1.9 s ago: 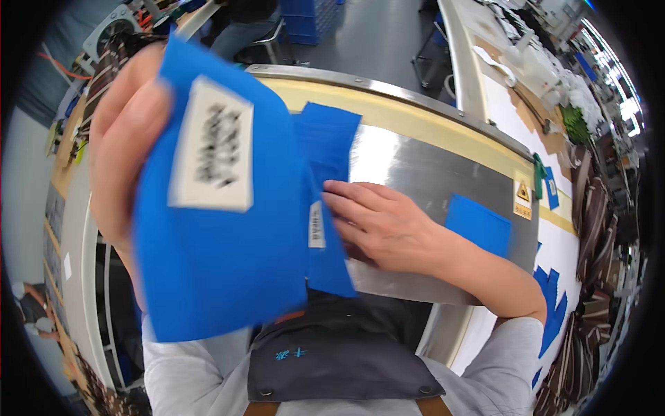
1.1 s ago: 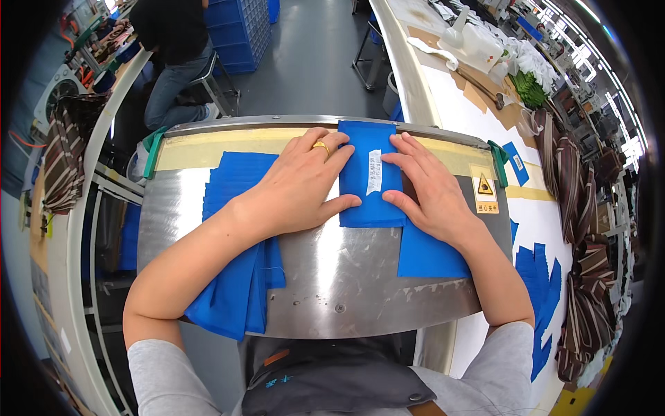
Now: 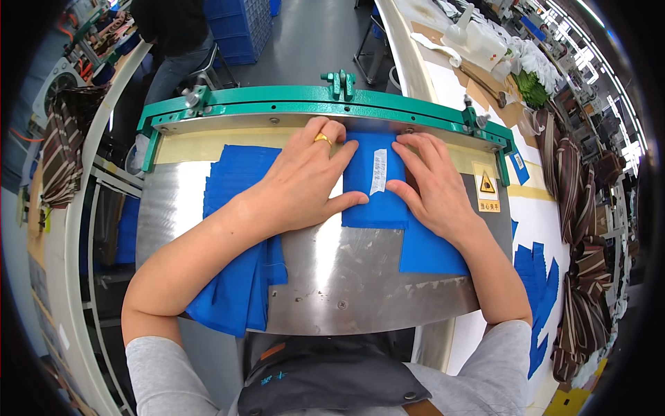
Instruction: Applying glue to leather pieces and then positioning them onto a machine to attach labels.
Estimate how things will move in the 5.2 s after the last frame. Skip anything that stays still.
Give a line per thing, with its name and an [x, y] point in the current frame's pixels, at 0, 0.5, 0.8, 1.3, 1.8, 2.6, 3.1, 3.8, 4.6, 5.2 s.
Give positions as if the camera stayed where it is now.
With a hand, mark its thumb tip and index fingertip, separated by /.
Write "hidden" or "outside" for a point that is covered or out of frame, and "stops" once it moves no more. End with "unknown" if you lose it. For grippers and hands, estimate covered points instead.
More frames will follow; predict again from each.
blue fabric piece with white tape label: [374, 179] [362, 182] [376, 180] [383, 175] [384, 171] [385, 174] [384, 175] [386, 168] [382, 151] [386, 154]
left hand: [359, 196]/[357, 146] [340, 199]/[366, 203] [359, 191]/[370, 153] [367, 193]/[360, 137] [360, 183]/[353, 134] [359, 187]/[354, 138] [354, 180]/[357, 145] [365, 196]/[353, 157] [351, 175]/[339, 131] [350, 155]/[346, 135]
right hand: [390, 186]/[400, 146] [397, 199]/[391, 174] [401, 186]/[390, 158] [401, 185]/[403, 149] unknown

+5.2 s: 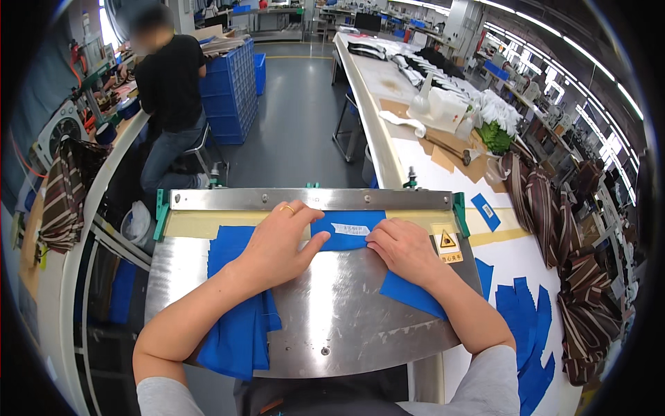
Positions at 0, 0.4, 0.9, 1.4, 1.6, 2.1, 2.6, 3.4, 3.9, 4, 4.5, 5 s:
blue fabric piece with white tape label: [348, 230] [424, 289] [415, 300] stops
blue fabric piece with brand label: hidden [233, 327] [224, 336] [127, 291] [263, 259] [339, 251] [347, 247] [347, 248] [348, 251] [347, 252] [340, 270] [353, 244]
left hand: [321, 234]/[316, 218] [266, 260]/[235, 254] [236, 323]/[222, 325] [112, 247]/[134, 244] [274, 213]/[271, 228] [328, 257]/[326, 227] [333, 257]/[327, 221] [330, 257]/[321, 219] [332, 257]/[324, 222] [332, 257]/[329, 225] [330, 257]/[340, 251] [333, 257]/[338, 229]
right hand: [370, 249]/[371, 233] [441, 316]/[448, 304] [281, 341]/[259, 311] [284, 339]/[259, 310] [345, 274]/[344, 257] [360, 257]/[355, 222] [367, 250]/[365, 217] [364, 252]/[367, 219] [364, 251]/[368, 222] [363, 252]/[366, 227] [367, 258]/[362, 233] [369, 256]/[372, 222]

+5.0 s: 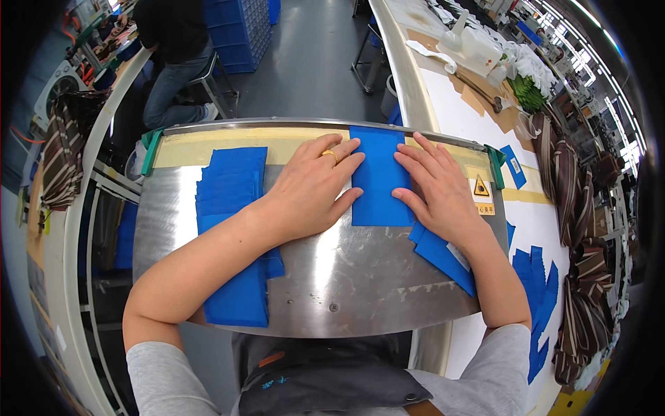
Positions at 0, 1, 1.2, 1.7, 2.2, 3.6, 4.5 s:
blue fabric piece with brand label: [379, 177] [379, 183] [377, 178] [380, 162] [376, 156] [422, 265] [437, 256]
blue fabric piece: [237, 286] [237, 286] [237, 286] [237, 286] [237, 286] [241, 284] [362, 186]
left hand: [353, 190]/[361, 157] [347, 188]/[351, 151] [343, 188]/[350, 152] [353, 192]/[346, 155] [353, 188]/[343, 143] [268, 256]/[235, 256] [360, 191]/[352, 162]
right hand: [395, 193]/[401, 154] [389, 193]/[397, 151] [390, 193]/[396, 152] [412, 180]/[416, 157] [405, 186]/[409, 153] [434, 277]/[434, 252] [387, 195]/[387, 173]

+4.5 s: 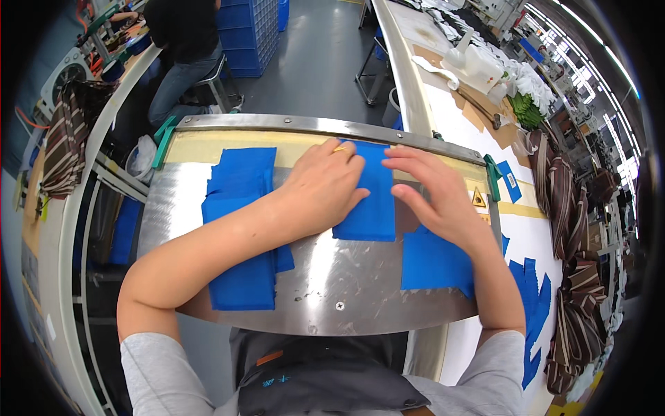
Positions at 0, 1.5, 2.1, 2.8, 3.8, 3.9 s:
blue fabric piece: [366, 192] [358, 198] [374, 183] [369, 186] [370, 163] [370, 162]
left hand: [363, 198]/[355, 170] [352, 210]/[364, 204] [353, 184]/[362, 163] [344, 179]/[353, 159] [352, 190]/[347, 156] [352, 190]/[348, 154]
right hand: [389, 201]/[389, 181] [390, 204]/[391, 175] [390, 201]/[393, 163] [384, 202]/[394, 162] [399, 194]/[404, 162] [398, 195]/[403, 161]

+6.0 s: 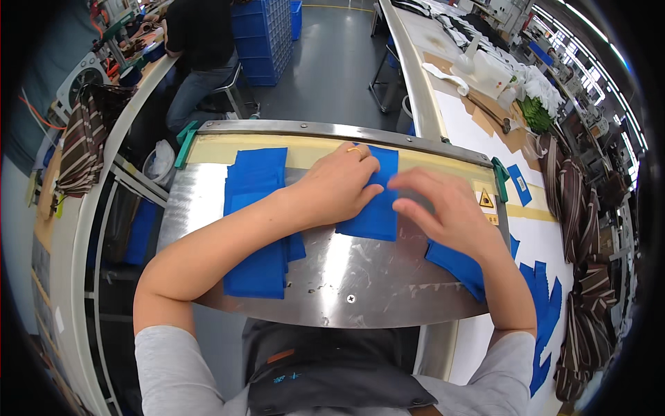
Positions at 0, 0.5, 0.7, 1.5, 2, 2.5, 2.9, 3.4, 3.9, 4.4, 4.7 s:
blue fabric piece: [370, 194] [385, 189] [386, 187] [387, 189] [387, 189] [389, 192] [372, 198] [392, 192] stops
left hand: [376, 190]/[370, 172] [373, 198]/[371, 162] [375, 195]/[373, 159] [370, 198]/[367, 156] [371, 201]/[369, 156] [372, 202]/[371, 164] [365, 217]/[376, 217] [367, 188]/[370, 161] [373, 186]/[375, 159] [367, 186]/[369, 159] [367, 188]/[370, 161]
right hand: [391, 221]/[392, 203] [410, 199]/[409, 167] [413, 197]/[410, 167] [408, 198]/[410, 166] [408, 196]/[409, 165] [406, 197]/[409, 169] [401, 209]/[399, 185] [406, 203]/[409, 171] [409, 198]/[416, 166] unknown

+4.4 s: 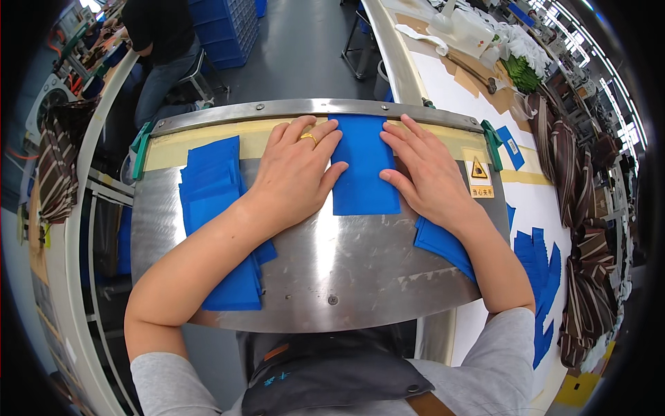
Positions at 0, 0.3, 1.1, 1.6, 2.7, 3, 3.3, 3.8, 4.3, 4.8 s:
blue fabric piece: [364, 165] [365, 170] [363, 140] [359, 139] [438, 251] stops
blue fabric piece: [232, 272] [232, 272] [232, 272] [232, 272] [222, 269] [144, 264] [350, 160] [356, 165] [357, 166] [359, 172]
left hand: [337, 165]/[335, 134] [337, 168]/[337, 136] [338, 168]/[327, 129] [336, 166]/[321, 124] [238, 220]/[217, 234] [145, 103]/[163, 126] [360, 162]/[346, 141] [340, 177]/[340, 139] [341, 175]/[333, 132] [342, 178]/[338, 139]

